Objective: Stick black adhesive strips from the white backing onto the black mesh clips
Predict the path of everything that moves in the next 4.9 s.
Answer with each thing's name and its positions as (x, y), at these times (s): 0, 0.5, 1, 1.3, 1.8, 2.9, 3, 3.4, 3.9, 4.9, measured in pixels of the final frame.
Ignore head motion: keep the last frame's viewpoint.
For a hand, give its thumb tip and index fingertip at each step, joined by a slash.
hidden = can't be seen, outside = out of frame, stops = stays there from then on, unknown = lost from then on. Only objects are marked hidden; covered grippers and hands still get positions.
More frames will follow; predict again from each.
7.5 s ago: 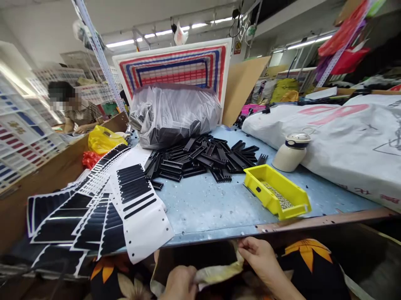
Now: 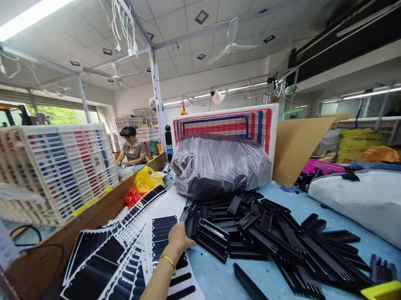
black mesh clip: (193, 223) (201, 229) (217, 238) (228, 244) (244, 252) outside outside outside outside outside
black mesh clip: (188, 223) (200, 232) (215, 239) (226, 245) (239, 261) outside outside outside outside outside
left hand: (192, 245)/(186, 229) (199, 258)/(197, 239) unknown

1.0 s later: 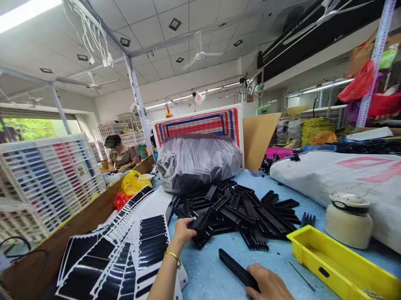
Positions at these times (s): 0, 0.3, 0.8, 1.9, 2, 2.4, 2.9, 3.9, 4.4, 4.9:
black mesh clip: hidden (241, 271) (237, 271) (237, 271) (237, 271) (237, 271) (240, 272) (219, 272) stops
black mesh clip: (196, 222) (205, 225) (214, 226) (231, 281) (233, 282) (233, 285) (239, 284) (219, 283) stops
black mesh clip: (191, 221) (199, 223) (206, 231) outside outside outside (233, 288) (219, 291) stops
black mesh clip: hidden hidden (175, 233) (175, 233) (175, 233) (175, 233) (175, 233) (175, 233) (183, 231) (222, 268)

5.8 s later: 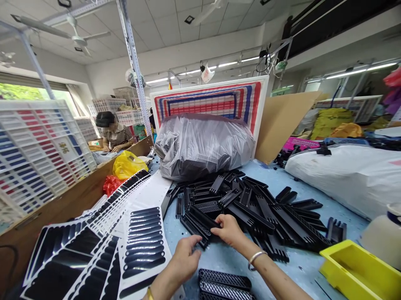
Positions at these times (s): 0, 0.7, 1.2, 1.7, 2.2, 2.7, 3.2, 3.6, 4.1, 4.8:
black mesh clip: (222, 298) (222, 298) (222, 298) (222, 298) (222, 298) outside outside stops
black mesh clip: (206, 220) (223, 254) (222, 258) (219, 257) (224, 271) stops
left hand: (198, 253)/(206, 239) (209, 254)/(207, 257) (202, 256)/(205, 238) (200, 255)/(207, 243) (203, 256)/(206, 253) (194, 268)/(198, 257) (197, 269)/(201, 257) (195, 268)/(199, 257) (195, 270)/(199, 257) (199, 269)/(199, 254)
right hand: (213, 229)/(215, 229) (242, 266)/(236, 260) (229, 247)/(228, 248) (229, 263)/(223, 250) (241, 266)/(244, 277) (247, 261)/(237, 271) (241, 250)/(239, 273) (256, 266)/(255, 283) outside (255, 289)/(241, 283)

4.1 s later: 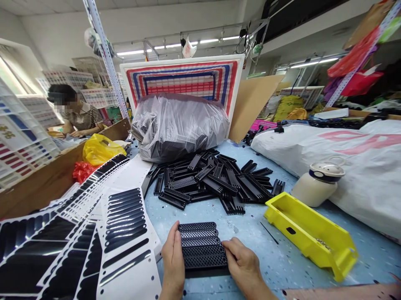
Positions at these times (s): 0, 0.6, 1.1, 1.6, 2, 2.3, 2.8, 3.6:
yellow plastic bin: (308, 232) (308, 232) (308, 232) (316, 235) (316, 234) (322, 236) (316, 232) (310, 218)
handful of small metal rivets: (323, 243) (323, 243) (323, 243) (323, 243) (309, 233) (311, 233) (308, 230) (270, 216)
right hand: (226, 245)/(218, 250) (221, 235)/(211, 233) (323, 219)/(326, 223) (323, 226)/(336, 237) (323, 228)/(315, 225) (310, 216)/(315, 213) (331, 229)/(314, 224) (314, 211)/(298, 207)

